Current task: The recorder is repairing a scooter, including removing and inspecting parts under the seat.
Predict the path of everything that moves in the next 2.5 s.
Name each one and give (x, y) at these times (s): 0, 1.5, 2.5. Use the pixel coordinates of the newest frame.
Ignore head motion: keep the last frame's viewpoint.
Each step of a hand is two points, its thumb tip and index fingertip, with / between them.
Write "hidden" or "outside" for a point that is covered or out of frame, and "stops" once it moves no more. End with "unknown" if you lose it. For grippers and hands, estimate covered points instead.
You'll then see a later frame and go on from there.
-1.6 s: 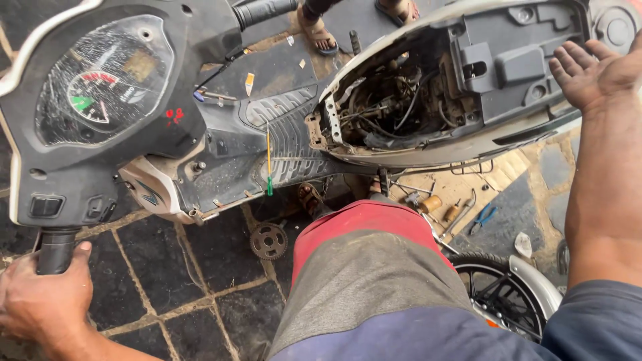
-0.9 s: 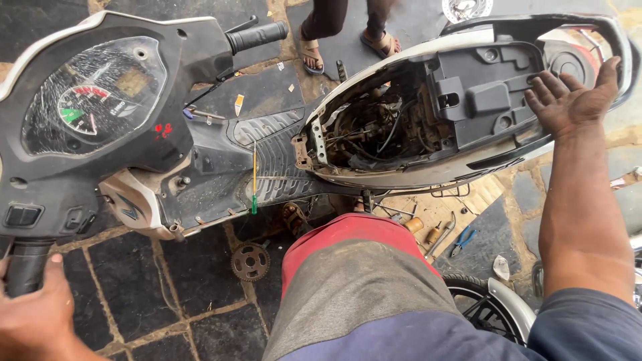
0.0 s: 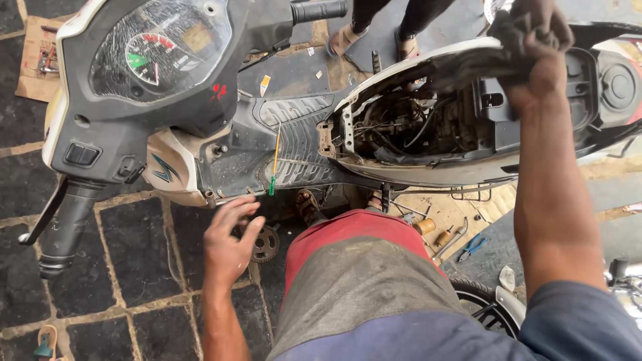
dirty grey rag: (507, 48) (317, 176) (115, 233)
scooter handlebar with speedometer: (155, 60) (155, 60) (223, 102)
left hand: (259, 217)/(254, 203) (311, 174)/(316, 174) (138, 234)/(87, 230)
right hand: (530, 39)/(524, 20) (346, 142)/(329, 183) (178, 68)/(182, 73)

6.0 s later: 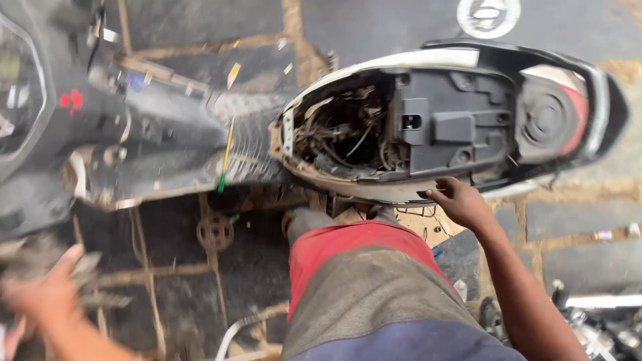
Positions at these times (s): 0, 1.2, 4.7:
right hand: (430, 191)/(442, 182) (353, 218)/(344, 203) (638, 148)/(612, 127)

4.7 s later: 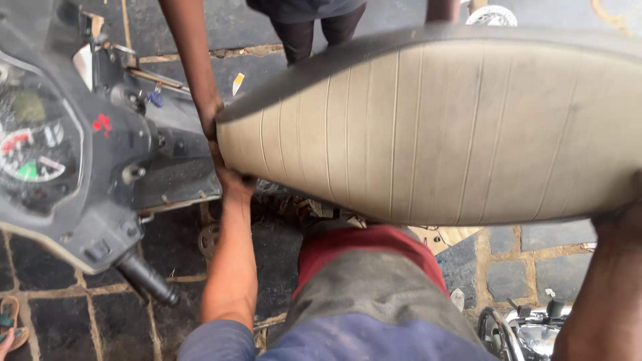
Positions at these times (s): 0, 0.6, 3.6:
beige scooter seat with black underside: (441, 130) (421, 161) (126, 120)
left hand: (208, 145)/(233, 134) (210, 160)/(231, 150) unknown
right hand: (638, 175)/(614, 148) (598, 210)/(585, 191) (330, 215)/(339, 216)

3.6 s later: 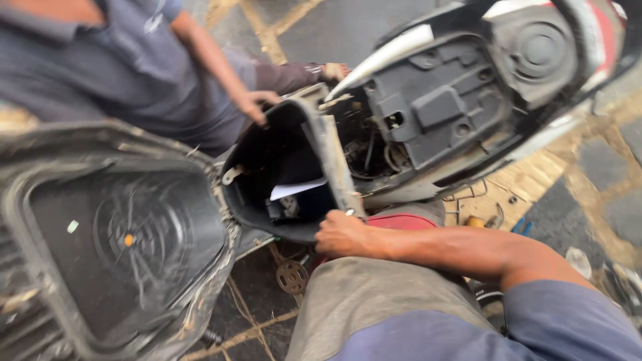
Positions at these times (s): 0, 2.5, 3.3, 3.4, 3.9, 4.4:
beige scooter seat with black underside: (105, 246) (85, 294) (89, 295) (90, 305) (99, 271) (89, 278)
black plastic storage bucket: (286, 170) (314, 161) (317, 150) (317, 150) (322, 152) (318, 160)
right hand: (329, 253)/(338, 251) (348, 190)/(358, 188) (352, 201)/(361, 187) (351, 200)/(363, 188) (349, 203)/(367, 190) (345, 207)/(362, 193)

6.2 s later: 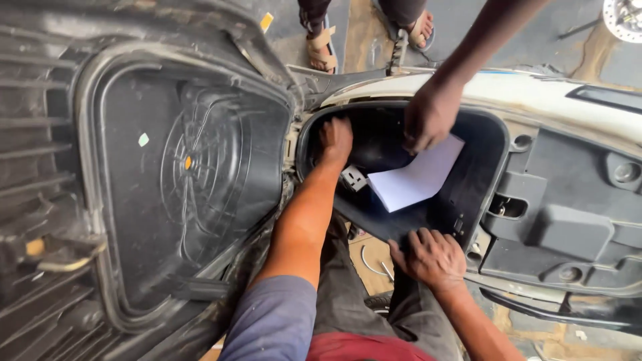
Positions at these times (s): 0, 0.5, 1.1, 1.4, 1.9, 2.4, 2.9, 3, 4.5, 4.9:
black plastic storage bucket: (401, 172) (402, 166) (404, 169) (404, 167) (382, 156) (392, 152) (385, 149) (386, 151) (377, 127) (356, 142)
left hand: (345, 125)/(345, 128) (334, 123)/(332, 112) (352, 117)/(352, 115) (357, 103)/(349, 88) (323, 124)/(324, 115) (319, 127)/(323, 120) (306, 124)/(308, 122) (313, 126)/(313, 125) (429, 228)/(423, 171) (428, 228)/(416, 168)
right hand: (392, 240)/(415, 237) (392, 234)/(417, 239) (396, 238)/(417, 227) (391, 231)/(412, 233) (384, 231)/(407, 237) (389, 229)/(412, 234) (385, 230)/(408, 237) (384, 231)/(406, 237) (465, 238)/(472, 231) (437, 215)/(444, 213)

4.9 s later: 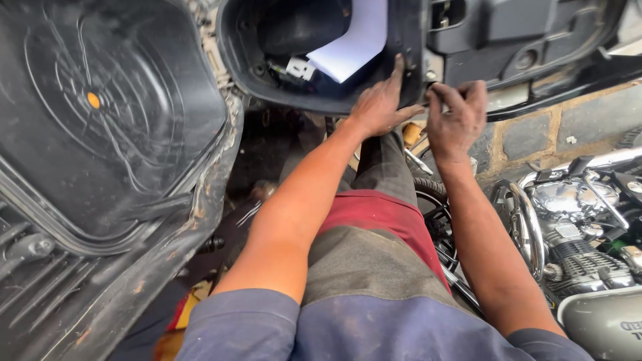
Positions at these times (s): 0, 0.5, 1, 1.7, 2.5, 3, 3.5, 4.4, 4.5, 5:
black plastic storage bucket: (321, 45) (329, 53) (328, 55) (328, 56) (328, 55) (326, 51) (328, 50) (336, 12) stops
left hand: (423, 113)/(394, 52) (428, 108)/(401, 45) (424, 111)/(399, 49) (422, 111)/(398, 48) (425, 111)/(401, 48) (424, 108)/(399, 44) (423, 108)/(400, 46) (380, 56)/(383, 31) (388, 53)/(391, 28) (395, 33)/(384, 15)
right hand: (428, 93)/(434, 87) (434, 91)/(438, 84) (438, 94)/(438, 94) (431, 95)/(432, 93) (433, 90)/(439, 96) (437, 88)/(439, 90) (431, 86)/(436, 90) (387, 78)/(389, 65) (391, 75)/(395, 64) (422, 45)/(425, 31)

